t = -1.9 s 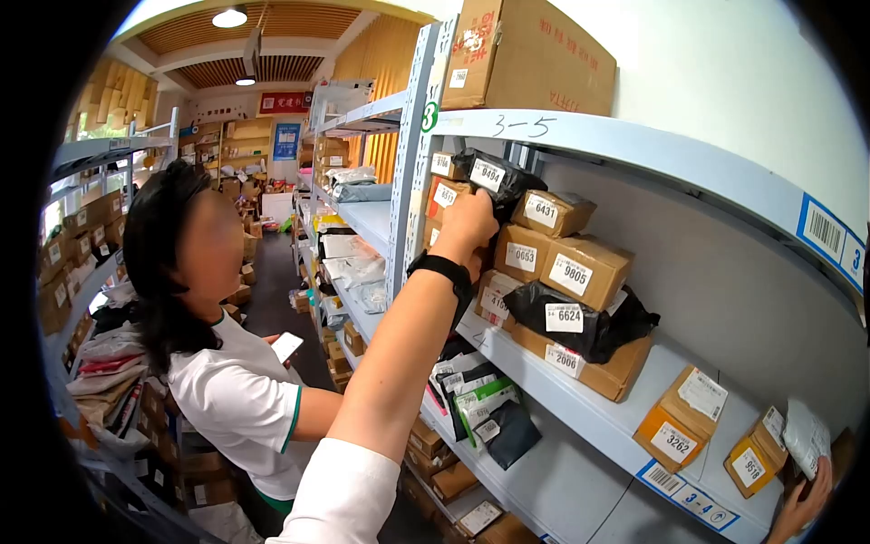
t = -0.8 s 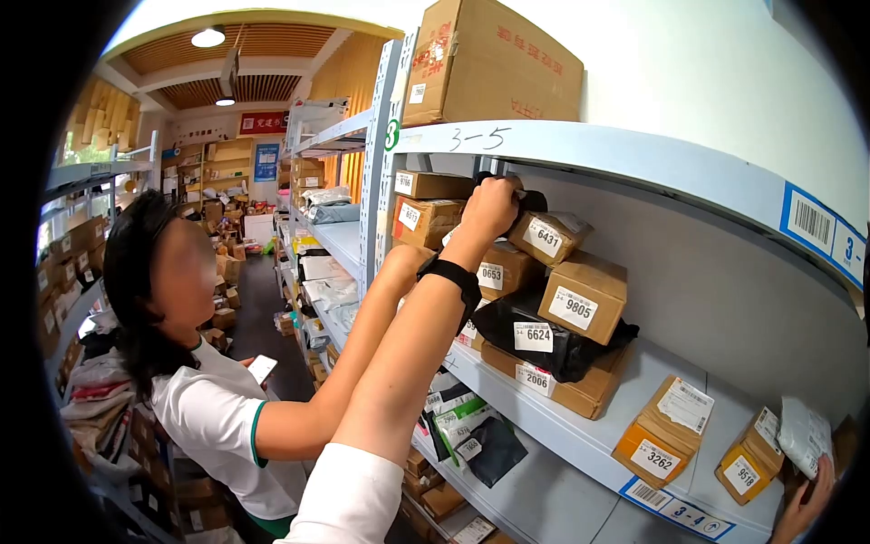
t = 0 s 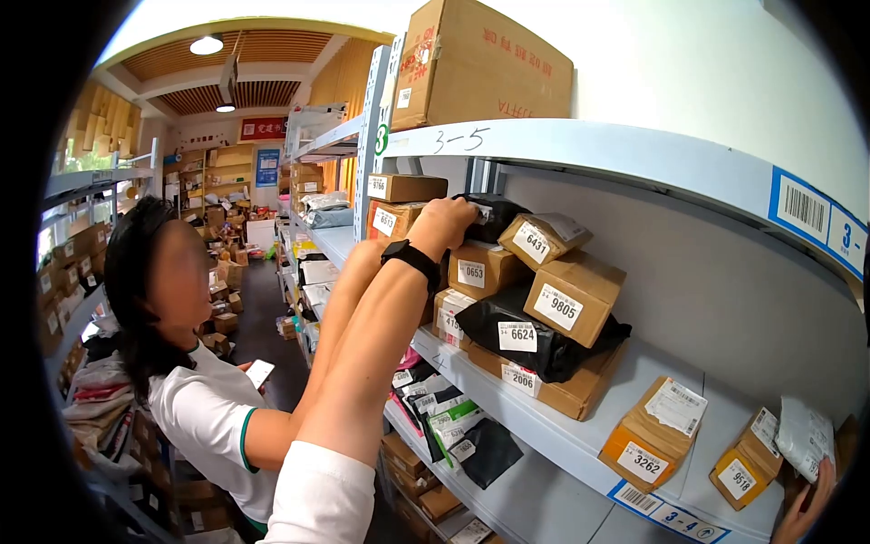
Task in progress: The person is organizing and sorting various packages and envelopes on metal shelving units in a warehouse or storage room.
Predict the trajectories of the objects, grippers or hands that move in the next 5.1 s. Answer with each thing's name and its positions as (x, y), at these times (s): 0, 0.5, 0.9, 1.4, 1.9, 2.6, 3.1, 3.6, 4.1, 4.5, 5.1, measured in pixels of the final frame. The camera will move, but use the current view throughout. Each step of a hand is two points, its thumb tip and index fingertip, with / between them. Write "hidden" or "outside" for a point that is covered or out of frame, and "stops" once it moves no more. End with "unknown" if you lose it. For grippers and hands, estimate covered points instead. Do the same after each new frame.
black mailer bag 9494: (500, 216) (543, 220) (561, 232) (605, 265) stops
black wrapped parcel 0607: hidden hidden (536, 247) (581, 292) stops
box with orange tape 6513: (393, 222) (393, 222) (393, 222) (393, 222) (393, 222) (393, 222) (393, 222) (393, 222) (393, 222) (393, 222) (478, 262)
left hand: (451, 236)/(465, 216) (513, 233)/(513, 203) (527, 258)/(533, 222) (591, 325)/(601, 298) (522, 426)/(518, 419) (497, 472)/(497, 469) (494, 479)/(492, 476) (498, 480)/(498, 475) (497, 458)/(494, 452) (481, 331)/(450, 303) (491, 276)/(421, 231)
right hand: (813, 479)/(825, 457) (812, 477)/(823, 457) (808, 478)/(821, 458) (809, 476)/(821, 457) (808, 476)/(822, 456) (805, 475)/(819, 455) (805, 475)/(818, 455) (807, 474)/(818, 452) (808, 475)/(823, 454) (806, 477)/(820, 454) (783, 509)/(790, 491)

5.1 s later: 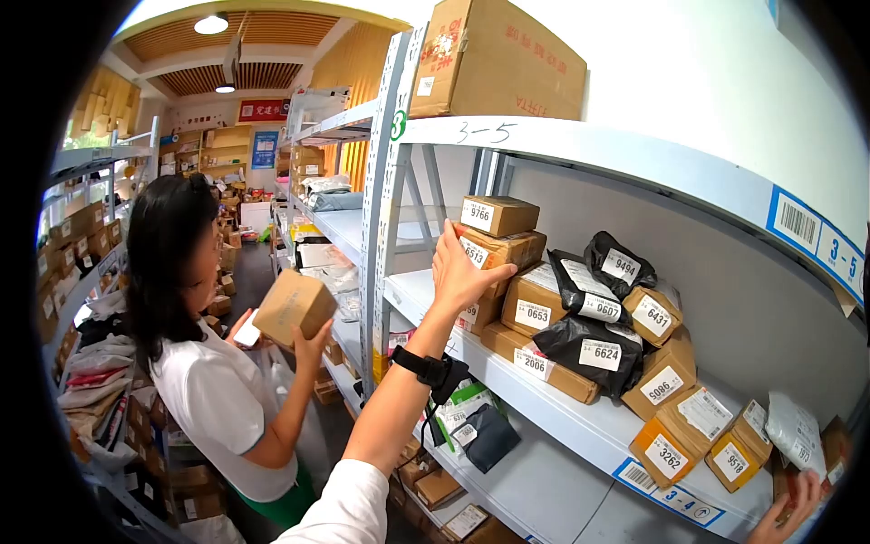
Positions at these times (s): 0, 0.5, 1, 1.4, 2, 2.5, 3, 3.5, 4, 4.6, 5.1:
cardboard box 0653: (534, 302) (534, 302) (534, 302) (534, 302) (534, 302) (525, 299) (516, 285) (479, 279) (299, 334) (321, 335) (341, 303)
box with orange tape 6513: (500, 253) (483, 242) (458, 236) (401, 251) (407, 256) stops
slim cardboard box 9766: (499, 215) (499, 215) (523, 198) (562, 211) (579, 231) (572, 252) (622, 237) (568, 225) (495, 279) (506, 278) (516, 277)
taped cardboard box 4159: (478, 313) (478, 313) (478, 313) (478, 313) (478, 313) (478, 313) (478, 313) (478, 313) (478, 313) (459, 283) (484, 287)
left hand: (511, 267)/(440, 218) (496, 261)/(444, 209) (481, 265)/(433, 195) (406, 265)/(385, 227) (482, 290)/(474, 251) (562, 316)/(544, 269) (543, 258)/(542, 227) (466, 278)/(481, 236) (245, 339)/(270, 309) (286, 338)/(304, 315) (313, 318)/(322, 287)
right hand: (781, 495)/(787, 479) (507, 249)/(508, 218) (481, 188)/(523, 181) (525, 216)/(551, 198) (543, 247)/(569, 225) (550, 266)/(576, 246) (607, 239)/(629, 227) (552, 233)/(579, 222) (481, 284)/(516, 272) (448, 280)/(461, 250) (459, 266)/(487, 250)

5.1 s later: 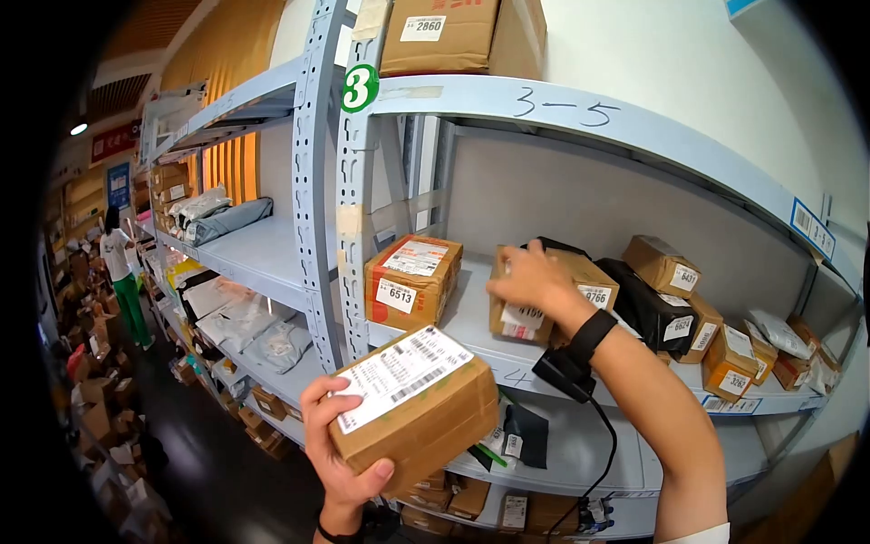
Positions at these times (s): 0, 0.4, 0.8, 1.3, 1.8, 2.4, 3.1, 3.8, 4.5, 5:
black wrapped parcel 0607: (605, 325) (605, 325) (605, 325) (605, 325) (605, 325) (605, 325) (605, 325) (602, 327) (503, 265) (496, 269)
cardboard box 0653: (412, 405) (477, 325) (478, 303) (443, 208) (412, 228) stops
taped cardboard box 4159: (521, 295) (544, 264) (556, 265) (564, 276) (493, 291) (480, 291) (500, 312) stops
left hand: (399, 457)/(355, 394) (501, 358)/(473, 320) (501, 328)/(475, 295) (447, 230)/(421, 193) (445, 249)/(398, 197) (445, 250)/(402, 199) (602, 363)/(606, 319) (571, 352)/(602, 335) (461, 291)/(496, 259) (517, 300)/(504, 269)
right hand: (497, 280)/(509, 250) (538, 236)/(548, 229) (556, 244)/(572, 234) (551, 257)/(560, 249) (459, 310)/(489, 276) (457, 324)/(502, 280) (632, 303)/(634, 280) (603, 282)/(616, 266) (598, 307)/(611, 287) (576, 321)/(594, 301)

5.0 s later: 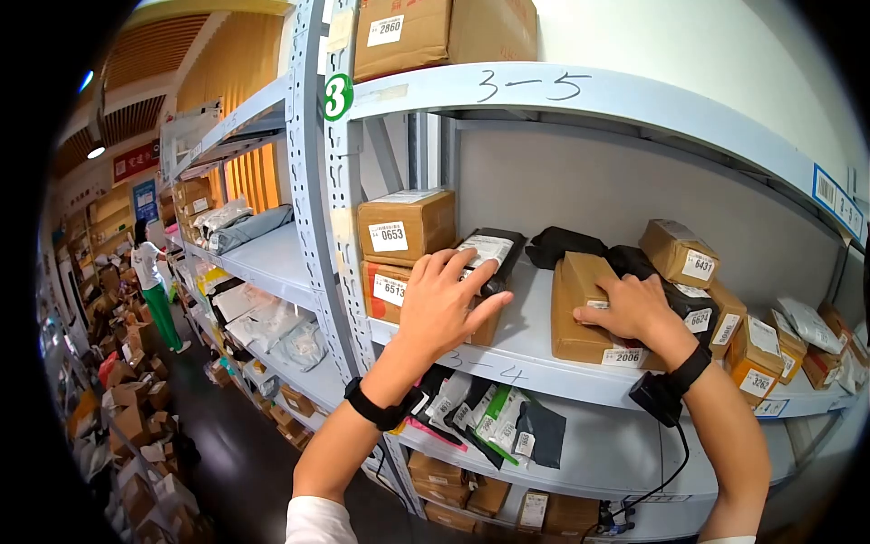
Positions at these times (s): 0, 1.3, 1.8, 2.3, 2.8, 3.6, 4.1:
black wrapped parcel 0607: (485, 260) (468, 256) stops
small cardboard box 6431: (680, 253) (680, 253) (680, 253) (680, 253) (680, 253) (722, 262) (692, 236)
black mailer bag 6624: (680, 302) (680, 302) (680, 302) (680, 302) (680, 302) (680, 302) (702, 309)
flat cardboard box 2006: (591, 326) (625, 313) (627, 312) (593, 315) (584, 308) (606, 281) (606, 281)
slim cardboard box 9766: (591, 284) (685, 286) (681, 303) (654, 309) (659, 305) (651, 319) (651, 319)
left hand: (503, 292)/(489, 259) (573, 347)/(575, 319) (577, 359)/(567, 321) (531, 359)/(531, 331) (514, 344)/(515, 320) (546, 373)/(528, 331) (533, 369)/(522, 337)
right hand: (577, 313)/(600, 291) (692, 317)/(703, 284) (683, 342)/(699, 315) (658, 339)/(667, 314) (667, 331)/(678, 303) (710, 236)/(718, 241) (713, 322)/(729, 302)

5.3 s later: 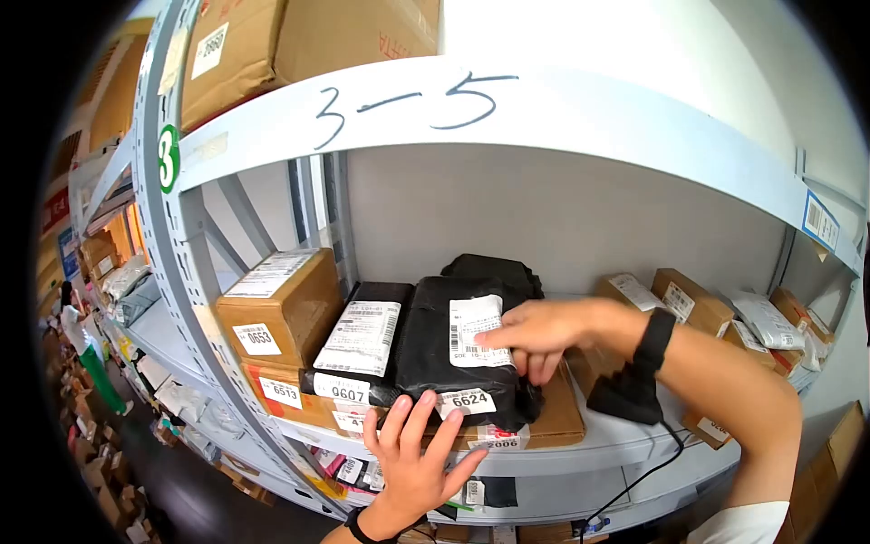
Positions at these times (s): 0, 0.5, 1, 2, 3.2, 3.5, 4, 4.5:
black mailer bag 9494: (489, 272) (476, 268) (472, 272) (603, 294) (447, 320) (442, 327) (439, 285) (362, 311)
black mailer bag 6624: (462, 348) (467, 342) (467, 348) (495, 372) (473, 371) stops
left hand: (479, 448)/(452, 411) (473, 442)/(459, 406) (486, 456)/(474, 419) (490, 401)/(484, 385) (407, 409)/(413, 389) (394, 349)/(381, 309) (382, 294)/(384, 260) (286, 339)/(292, 308)
right hand: (479, 324)/(506, 347) (497, 279)/(505, 260) (504, 271)/(495, 264) (643, 271)/(628, 281) (494, 323)/(485, 286) (468, 406)/(491, 297) (485, 311)/(464, 276) (420, 351)/(373, 310)

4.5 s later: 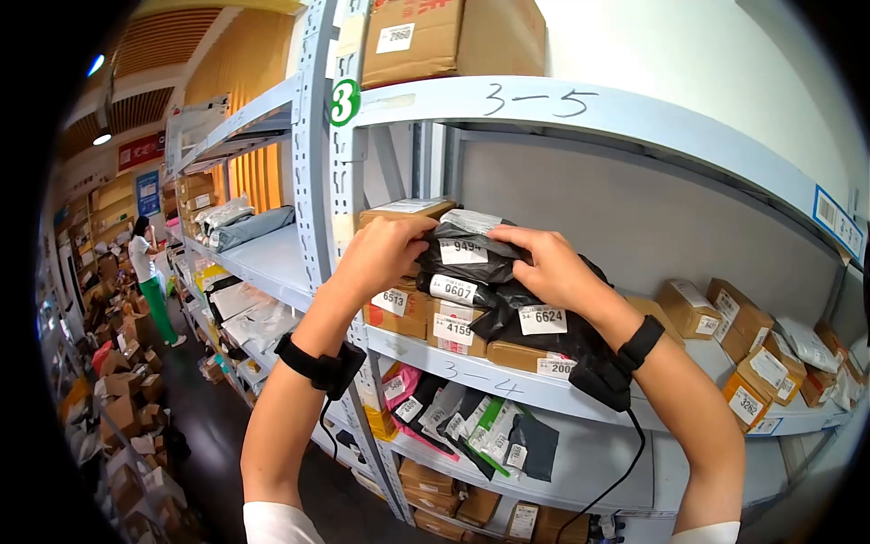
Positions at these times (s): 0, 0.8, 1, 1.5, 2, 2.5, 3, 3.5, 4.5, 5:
black mailer bag 9494: (469, 246) (452, 242) stops
small cardboard box 6431: (688, 309) (688, 309) (688, 309) (688, 309) (688, 309) (688, 309) (688, 309) (688, 309) (688, 305) (650, 327)
orange and brown box 3262: (756, 384) (764, 382) (764, 386) (752, 381) (749, 375) (725, 354) (626, 262) (531, 258) stops
slim cardboard box 9766: (654, 318) (654, 318) (656, 323) (682, 344) (685, 366) (594, 472) (532, 487) (490, 482) (536, 472) (556, 466)
left hand: (416, 240)/(427, 219) (655, 386)/(674, 360) (684, 369)/(687, 339) (699, 376)/(687, 334) (686, 415)/(687, 368) (577, 529)/(556, 475) (521, 540)/(500, 492) (477, 532)/(454, 486) unknown
right hand: (516, 261)/(488, 228) (769, 365)/(769, 347) (760, 402)/(764, 368) (735, 427)/(753, 340) (737, 411)/(758, 340) (717, 383)/(729, 314) (627, 272)/(625, 220) (539, 275)/(542, 214) (676, 313)/(700, 291) (736, 298)/(755, 278)

